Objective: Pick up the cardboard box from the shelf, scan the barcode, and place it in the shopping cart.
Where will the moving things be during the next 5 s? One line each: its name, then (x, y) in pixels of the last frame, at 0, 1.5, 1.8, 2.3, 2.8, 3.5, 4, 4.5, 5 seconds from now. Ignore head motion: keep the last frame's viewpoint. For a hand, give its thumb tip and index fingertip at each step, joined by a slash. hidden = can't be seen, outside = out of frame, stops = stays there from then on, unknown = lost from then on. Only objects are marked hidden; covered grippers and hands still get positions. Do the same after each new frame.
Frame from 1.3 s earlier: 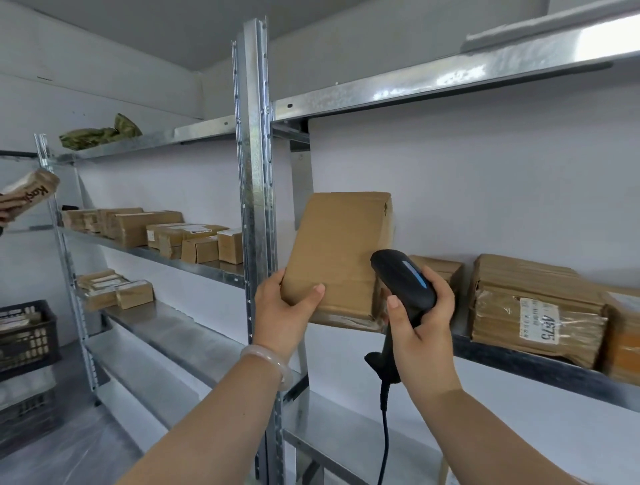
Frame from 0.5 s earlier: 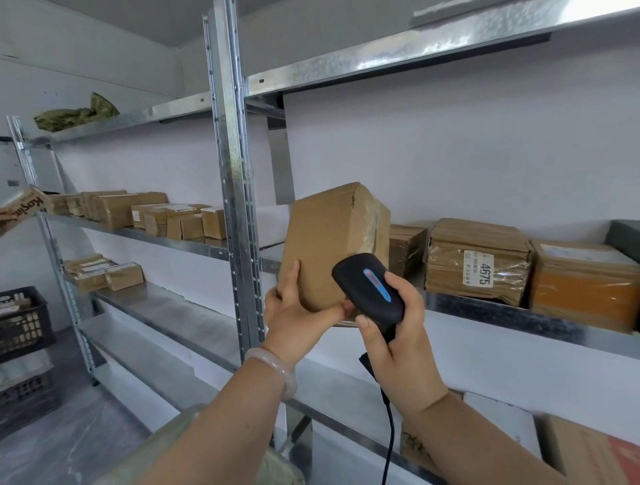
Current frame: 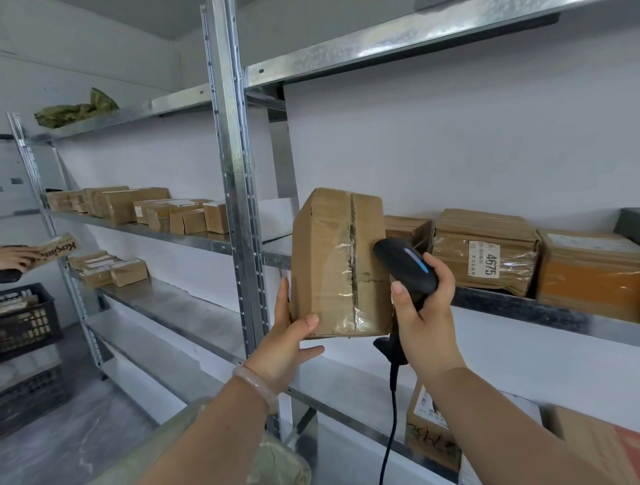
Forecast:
black handheld barcode scanner: (406, 280) (389, 325) (367, 340) (307, 371) (231, 418) (175, 457) outside outside outside
large cardboard box with handwritten white label: (340, 264) (328, 312) (315, 328) (267, 371) (202, 435) outside outside outside outside
left hand: (327, 316)/(293, 273) (319, 351)/(293, 304) (325, 348)/(281, 316) (272, 389)/(224, 367) (211, 447)/(154, 444) outside outside outside outside
right hand: (394, 284)/(422, 255) (379, 337)/(399, 304) (358, 357)/(375, 323) (298, 385)/(307, 347) (222, 432)/(230, 394) (162, 471)/(174, 431) outside/(121, 484) outside outside

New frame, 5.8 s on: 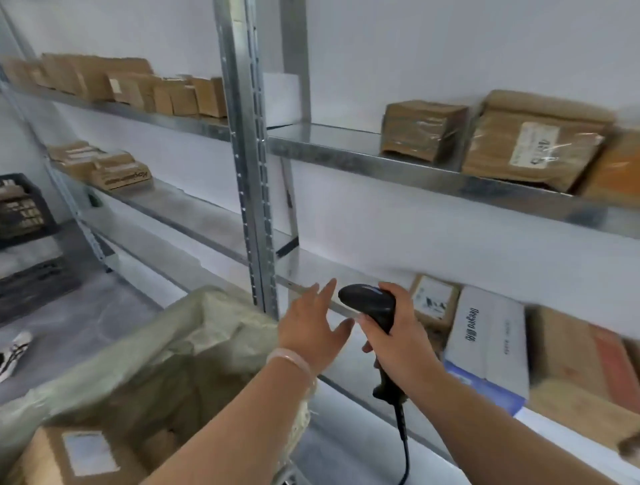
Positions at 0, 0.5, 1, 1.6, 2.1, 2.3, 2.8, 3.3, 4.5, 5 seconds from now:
black handheld barcode scanner: (372, 310) (571, 354) (528, 165) (493, 102) (512, 90) (516, 70) (578, 43) outside (339, 309) (234, 311)
small cardboard box with green-striped tape: (423, 131) (423, 131) (423, 131) (426, 114) (420, 86) (439, 51) (494, 17) (586, 80) (297, 312) (210, 316)
left hand: (351, 313)/(332, 271) (515, 340)/(490, 292) (481, 172)/(472, 120) (457, 124)/(430, 93) (436, 113)/(404, 78) (435, 98)/(403, 57) (494, 59)/(459, 27) (529, 122)/(496, 75) (297, 313)/(244, 274) (222, 325)/(179, 293)
right hand: (362, 316)/(376, 285) (552, 361)/(586, 329) (502, 175)/(546, 129) (477, 112)/(514, 66) (495, 100)/(539, 55) (498, 68)/(552, 25) (540, 68)/outside outside (327, 327)/(340, 278) (223, 327)/(235, 286)

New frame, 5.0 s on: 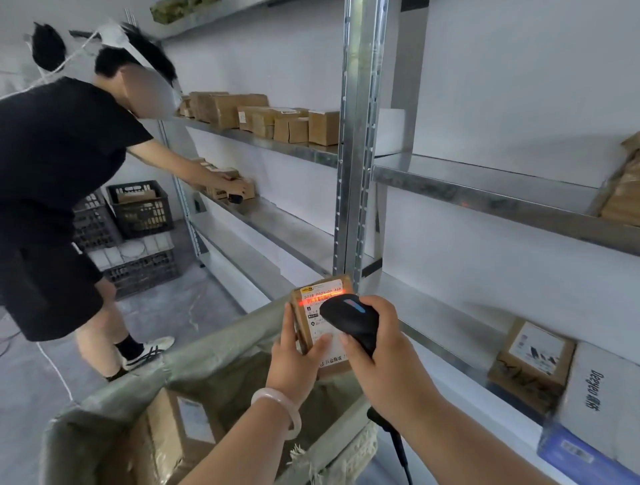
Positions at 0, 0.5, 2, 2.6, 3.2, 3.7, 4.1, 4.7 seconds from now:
black handheld barcode scanner: (353, 324) (303, 350) (500, 376) outside outside outside outside outside
small cardboard box with green-striped tape: (325, 324) (274, 370) (242, 397) stops
taped cardboard box with 4675 sticker: (624, 185) (624, 185) (624, 185) (624, 185) (624, 185) outside outside outside
left hand: (324, 334)/(289, 299) (263, 367)/(238, 350) (462, 359)/(445, 318) outside outside outside outside outside
right hand: (342, 337)/(356, 301) (295, 360)/(305, 329) (486, 384)/(511, 352) outside outside outside outside outside

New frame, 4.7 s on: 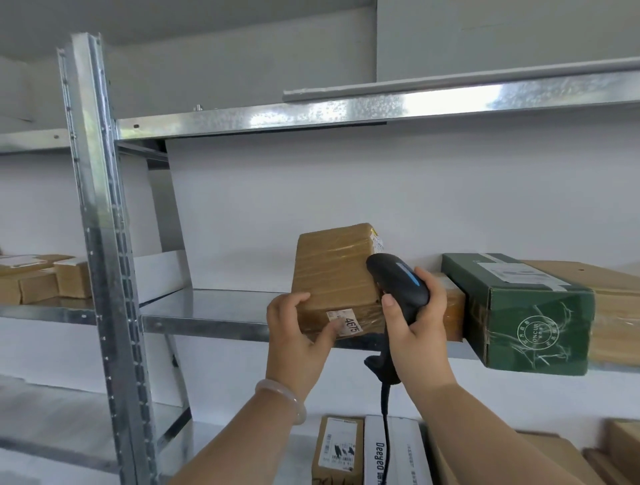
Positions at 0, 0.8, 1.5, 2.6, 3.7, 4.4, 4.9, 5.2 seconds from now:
black handheld barcode scanner: (399, 293) (399, 334) (385, 358) outside outside outside outside outside
taped cardboard box with 4675 sticker: (338, 282) (348, 293) (336, 321) (234, 447) outside outside outside outside
left hand: (340, 321)/(311, 293) (356, 319)/(312, 289) (351, 360)/(314, 318) outside/(207, 458) outside outside outside outside
right hand: (387, 299)/(412, 268) (385, 358)/(409, 315) (371, 381)/(395, 338) outside/(316, 455) outside outside outside outside

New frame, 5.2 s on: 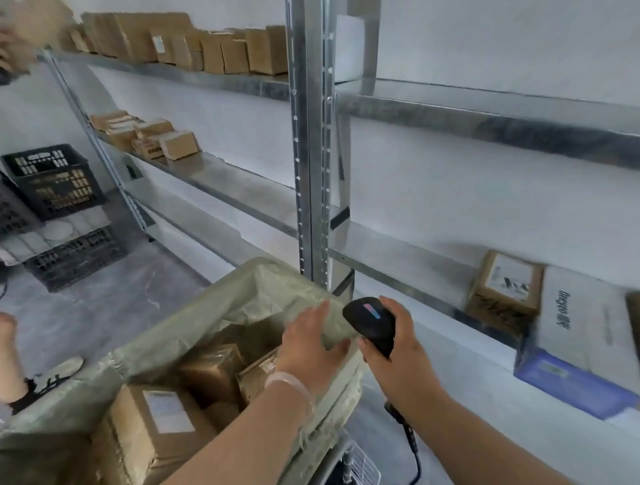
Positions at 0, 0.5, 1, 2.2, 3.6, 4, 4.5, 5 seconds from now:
black handheld barcode scanner: (372, 326) outside outside (584, 284) outside outside outside outside
small cardboard box with black-scribbled label: (506, 290) (506, 290) (506, 290) (504, 289) outside outside (600, 257) (569, 264)
left hand: (349, 335)/(324, 296) (574, 326)/(543, 267) outside/(622, 292) (508, 290)/(490, 279) outside outside (572, 292)/(529, 185) (540, 294)/(515, 207)
right hand: (359, 342)/(376, 302) (622, 352)/outside outside (564, 292)/(597, 267) outside outside outside outside

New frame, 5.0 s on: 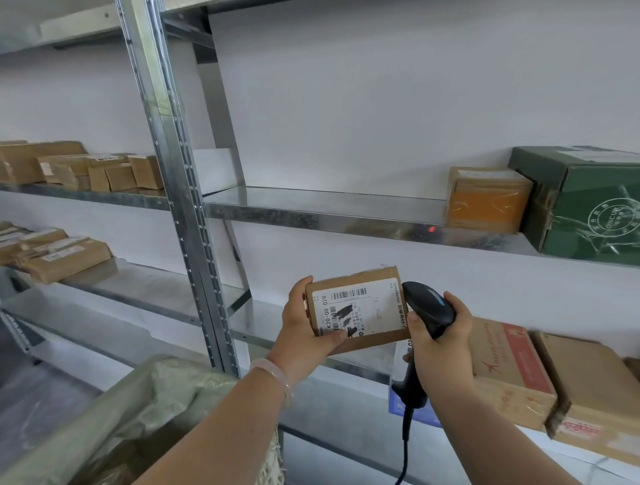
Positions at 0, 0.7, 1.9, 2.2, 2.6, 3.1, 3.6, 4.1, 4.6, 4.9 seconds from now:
black handheld barcode scanner: (428, 316) (301, 345) (98, 484) outside outside (259, 380) (467, 249) (528, 190) (527, 210) (518, 198)
small cardboard box with black-scribbled label: (357, 310) (272, 323) outside outside outside hidden hidden hidden hidden hidden
cardboard box with orange tape: (487, 199) (487, 199) (487, 199) (487, 199) (487, 199) (487, 199) (487, 199) (487, 199) (477, 181) (447, 191)
left hand: (343, 336)/(315, 277) (270, 353)/(233, 310) outside outside outside (242, 397)/(221, 351) (433, 257)/(414, 204) (485, 196)/(472, 161) (468, 196)/(459, 164) (436, 223)/(429, 185)
right hand: (412, 314)/(440, 291) (292, 363)/(302, 319) outside/(92, 454) outside outside (246, 403)/(256, 355) (444, 269)/(476, 220) (499, 212)/(541, 161) (498, 229)/(543, 185) (491, 209)/(538, 170)

